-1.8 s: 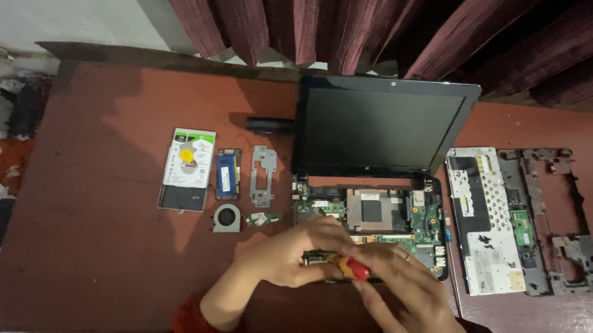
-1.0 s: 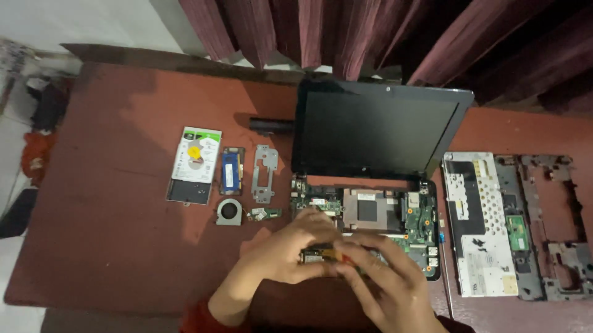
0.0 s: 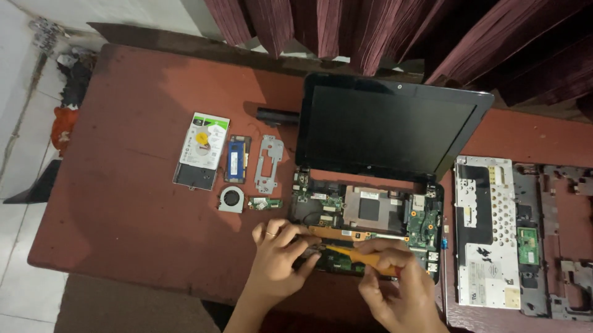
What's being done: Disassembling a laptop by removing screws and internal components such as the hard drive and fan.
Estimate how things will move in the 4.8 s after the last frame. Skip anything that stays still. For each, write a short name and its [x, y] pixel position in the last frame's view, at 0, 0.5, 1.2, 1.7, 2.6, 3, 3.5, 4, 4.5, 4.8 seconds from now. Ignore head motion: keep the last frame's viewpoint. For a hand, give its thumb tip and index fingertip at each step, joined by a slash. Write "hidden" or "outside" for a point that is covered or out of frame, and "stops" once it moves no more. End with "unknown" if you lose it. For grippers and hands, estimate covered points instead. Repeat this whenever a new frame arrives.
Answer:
yellow screwdriver with red cap: [366, 258] [368, 254] [334, 236] [354, 263] [329, 277] [326, 276] [318, 277] [308, 278] [302, 271] [300, 276]
left hand: [318, 252]/[314, 244] [243, 230]/[244, 233] [195, 213]/[198, 207] [222, 228]/[215, 210] [305, 259]/[297, 237] [305, 260]/[298, 238] [296, 255]/[294, 248] [310, 264]/[307, 254] [307, 262]/[309, 250] [315, 263]/[308, 251]
right hand: [367, 272]/[381, 269] [371, 258]/[381, 255] [341, 242]/[351, 236] [351, 276]/[344, 253] [321, 283]/[323, 265] [321, 284]/[323, 265] [304, 277]/[305, 272] [291, 296]/[276, 285] [303, 286]/[275, 265] [300, 298]/[276, 270]

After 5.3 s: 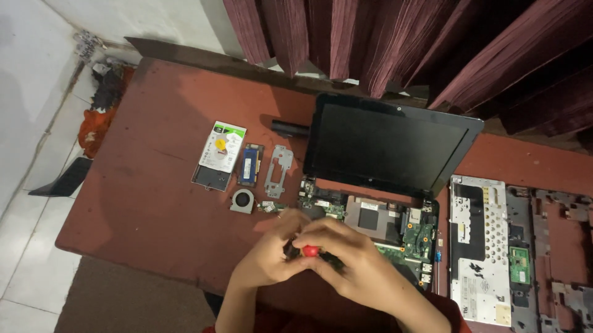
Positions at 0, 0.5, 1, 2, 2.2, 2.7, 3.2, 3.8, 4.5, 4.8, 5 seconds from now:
yellow screwdriver with red cap: [309, 251] [318, 252] [317, 249] [342, 240] [344, 232] [358, 215] [529, 277] [449, 298] [449, 271] stops
small wireless card with white label: [312, 257] [312, 257] [312, 257] [312, 257] [312, 257] [312, 257] [312, 257] [312, 257] [311, 235] [249, 243] [234, 238]
left hand: [319, 254]/[309, 246] [320, 253]/[316, 247] [321, 255]/[319, 243] [287, 237]/[284, 238] [220, 217]/[219, 214] [213, 210]/[214, 205] [209, 217]/[196, 214] [271, 237]/[264, 222] [307, 234]/[304, 238] [245, 237]/[247, 230] [243, 258]/[243, 243]
right hand: [303, 262]/[292, 244] [305, 268]/[296, 228] [311, 261]/[304, 240] [357, 251]/[367, 250] [361, 240]/[367, 241] [399, 200]/[381, 219] [549, 265]/[586, 266] [438, 260]/[446, 236] [379, 258]/[382, 243] [376, 249]/[379, 240] [377, 245]/[382, 239]

